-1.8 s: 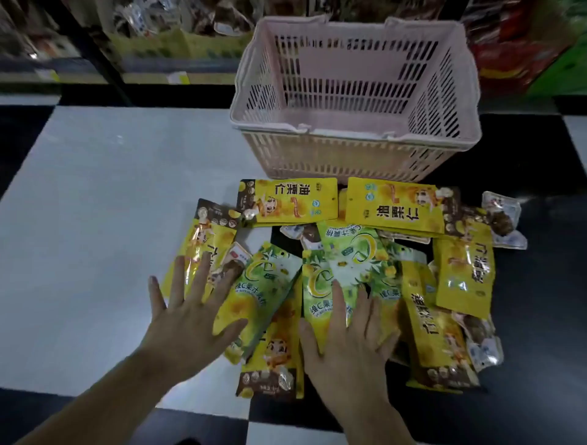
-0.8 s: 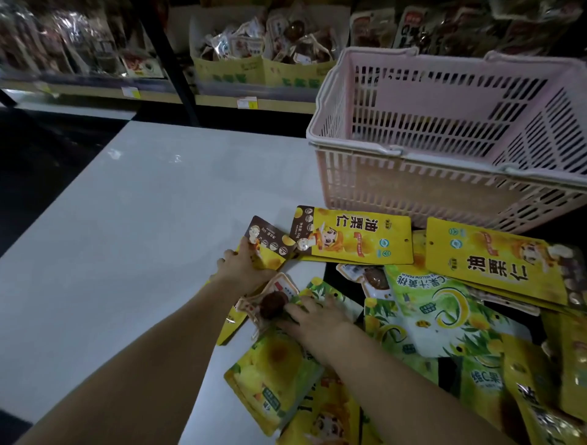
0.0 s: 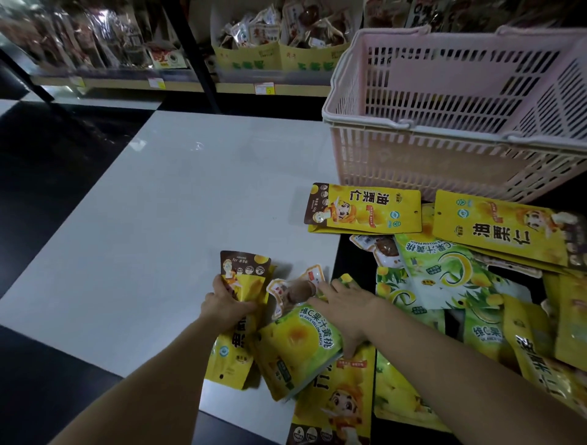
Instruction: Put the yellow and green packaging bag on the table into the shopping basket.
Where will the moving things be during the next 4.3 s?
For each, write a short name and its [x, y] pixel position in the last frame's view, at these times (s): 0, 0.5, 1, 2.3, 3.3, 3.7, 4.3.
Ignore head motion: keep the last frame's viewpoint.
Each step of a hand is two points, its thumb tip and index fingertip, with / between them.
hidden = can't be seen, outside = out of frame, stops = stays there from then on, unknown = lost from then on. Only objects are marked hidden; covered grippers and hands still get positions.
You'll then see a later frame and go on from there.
yellow chestnut bag: [238, 319] [232, 330] [231, 214] [394, 127] [394, 127] [394, 127] hidden
green and yellow peach bag: [301, 341] [298, 341] [306, 238] [453, 124] stops
yellow chestnut bag: [509, 230] [509, 230] [509, 230] [509, 230] [485, 239] [502, 236] outside
green and yellow peach bag: [440, 266] [440, 266] [440, 266] [440, 266] [404, 278] [408, 276] [436, 109]
left hand: [261, 305]/[224, 279] [254, 310]/[218, 294] [251, 196]/[208, 159] [429, 266]/[408, 245] [446, 272]/[398, 238] [447, 285]/[402, 245] [539, 61]/outside
right hand: [349, 356]/[310, 295] [340, 347]/[291, 298] [313, 271]/[333, 206] [512, 212]/[516, 181] [519, 281]/[520, 214] [526, 298]/[551, 219] outside

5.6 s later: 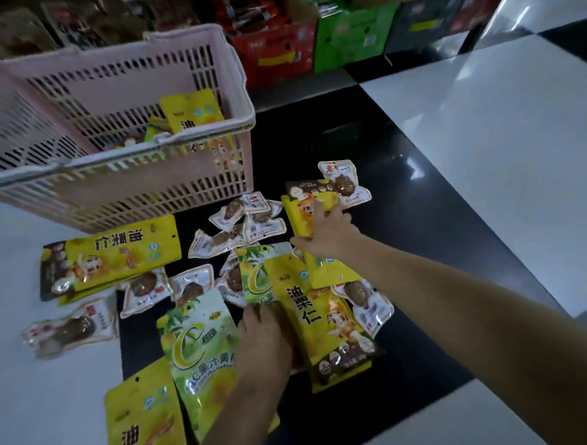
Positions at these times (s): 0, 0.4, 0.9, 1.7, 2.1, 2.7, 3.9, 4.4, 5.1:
yellow chestnut bag: [319, 234] [322, 237] [304, 232] [163, 130] [123, 129] stops
green and yellow peach bag: [266, 289] [271, 290] [231, 297] [54, 117] [73, 150] [73, 150] hidden hidden hidden
yellow chestnut bag: [112, 257] [112, 257] [112, 257] [112, 257] [112, 257] [112, 257] [120, 275] [91, 269] [46, 159]
green and yellow peach bag: [207, 362] [207, 362] [207, 362] [207, 362] [207, 362] [207, 362] [194, 385] [173, 367] [174, 128]
left hand: [271, 333]/[260, 300] [304, 336]/[261, 297] [258, 331]/[212, 293] [33, 129]/outside outside [50, 347]/[38, 323] [120, 313]/[84, 281] [71, 328]/[21, 292] outside/[23, 148]
right hand: [294, 240]/[317, 199] [307, 246]/[320, 199] [294, 247]/[318, 196] [81, 110]/[167, 63] [63, 103]/[127, 69] [117, 282]/[106, 236] [202, 440]/[164, 368] [163, 430]/[132, 355] [61, 91]/[151, 53]

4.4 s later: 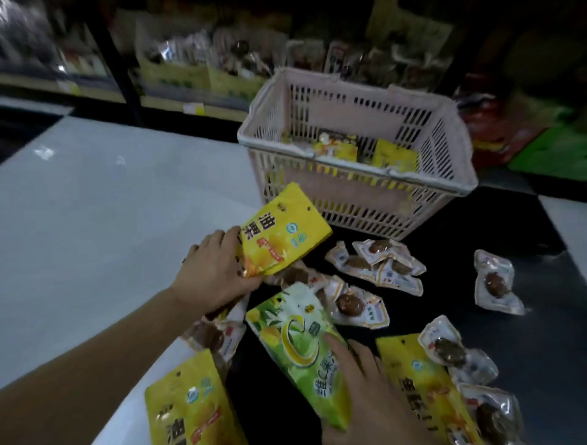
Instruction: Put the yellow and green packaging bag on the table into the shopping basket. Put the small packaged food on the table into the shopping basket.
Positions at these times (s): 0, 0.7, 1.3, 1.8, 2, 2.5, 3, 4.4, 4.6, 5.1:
yellow chestnut bag: [271, 239] [309, 156] [309, 141] stops
green and yellow peach bag: [307, 356] [394, 169] [369, 165] [385, 154] stops
yellow chestnut bag: [193, 408] hidden hidden outside outside outside [354, 177] hidden hidden hidden
yellow chestnut bag: [427, 390] hidden hidden [430, 421] [419, 416] [369, 414] [404, 230] [351, 144] stops
small white braised egg packet: [211, 336] [211, 336] [211, 336] [211, 336] [211, 336] [211, 336] hidden [223, 323] [251, 309] [292, 273]
small white braised egg packet: [453, 352] [453, 352] [453, 352] [453, 352] [453, 352] [453, 352] [453, 352] [453, 352] [441, 341] [386, 323]
small white braised egg packet: [493, 417] [493, 417] [493, 417] [493, 417] [493, 417] [493, 417] hidden [483, 413] [473, 371] [437, 323]
left hand: [265, 278]/[239, 231] [374, 111]/[339, 149] [263, 211]/[248, 198] [232, 365]/[189, 358] [254, 417]/[221, 378] outside/[234, 410] [317, 266]/[305, 202] [262, 355]/[222, 321] [286, 338]/[246, 296] [334, 330]/[322, 271]
right hand: [302, 408]/[311, 329] [391, 127]/[441, 121] [380, 173]/[405, 150] [413, 422]/[411, 368] outside/[428, 393] outside/[385, 395] [404, 272]/[426, 206] outside/[498, 385] [443, 419]/[479, 345] [377, 345]/[389, 287]

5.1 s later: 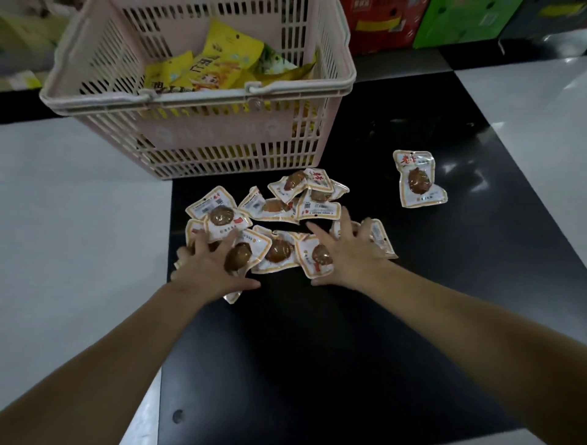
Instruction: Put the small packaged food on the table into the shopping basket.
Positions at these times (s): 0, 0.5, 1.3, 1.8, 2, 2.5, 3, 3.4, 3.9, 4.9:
small white braised egg packet: [196, 240] [207, 227] [191, 224] [179, 221] [155, 181] outside hidden hidden hidden hidden
small white braised egg packet: [239, 256] [236, 245] [242, 249] [207, 250] [196, 226] outside [161, 78] stops
small white braised egg packet: [278, 250] [278, 250] [254, 261] [241, 268] [225, 232] outside hidden hidden hidden hidden
small white braised egg packet: [320, 254] [275, 249] [279, 255] [280, 258] [280, 229] outside [252, 70] stops
small white braised egg packet: [369, 238] [327, 234] [329, 237] hidden hidden hidden [292, 67] stops
small white braised egg packet: [419, 180] [419, 180] [419, 180] [419, 180] [419, 180] [419, 180] [419, 180] [418, 175] [356, 166] [284, 205]
small white braised egg packet: [219, 214] [219, 214] [219, 214] [219, 214] [219, 214] [219, 214] [219, 214] [241, 210] [239, 209] [214, 224]
small white braised egg packet: [270, 206] [270, 206] [270, 206] [270, 206] [270, 206] [270, 206] [270, 206] [270, 206] [264, 196] [246, 219]
pair of small white braised egg packets: [310, 190] [310, 190] [310, 190] [310, 190] [310, 190] [310, 190] [310, 190] [310, 190] [310, 190] [286, 221]
left hand: [260, 283]/[235, 226] [235, 255]/[232, 230] [223, 250]/[232, 232] [187, 256]/[192, 231] [168, 230]/[173, 198] outside [186, 161]/[184, 121] [243, 218]/[235, 194] [262, 199]/[244, 179] [229, 242]/[251, 210]
right hand: [311, 281]/[311, 219] [274, 267]/[270, 223] [278, 273]/[280, 239] [273, 277]/[267, 232] [259, 245]/[252, 183] outside [381, 104]/[399, 46] [404, 196]/[417, 167] [349, 184]/[360, 150] [294, 231]/[280, 198]

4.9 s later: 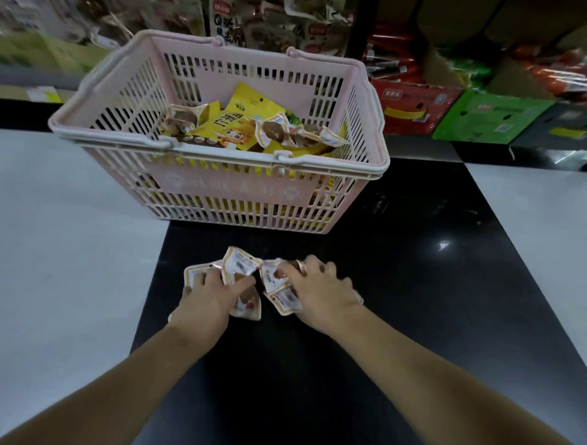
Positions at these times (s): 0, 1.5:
small white braised egg packet: [205, 280] [186, 68]
pair of small white braised egg packets: [286, 289] [284, 94]
left hand: [218, 304]/[250, 271] [200, 127]/[165, 29]
right hand: [294, 304]/[284, 263] [312, 5]/[343, 73]

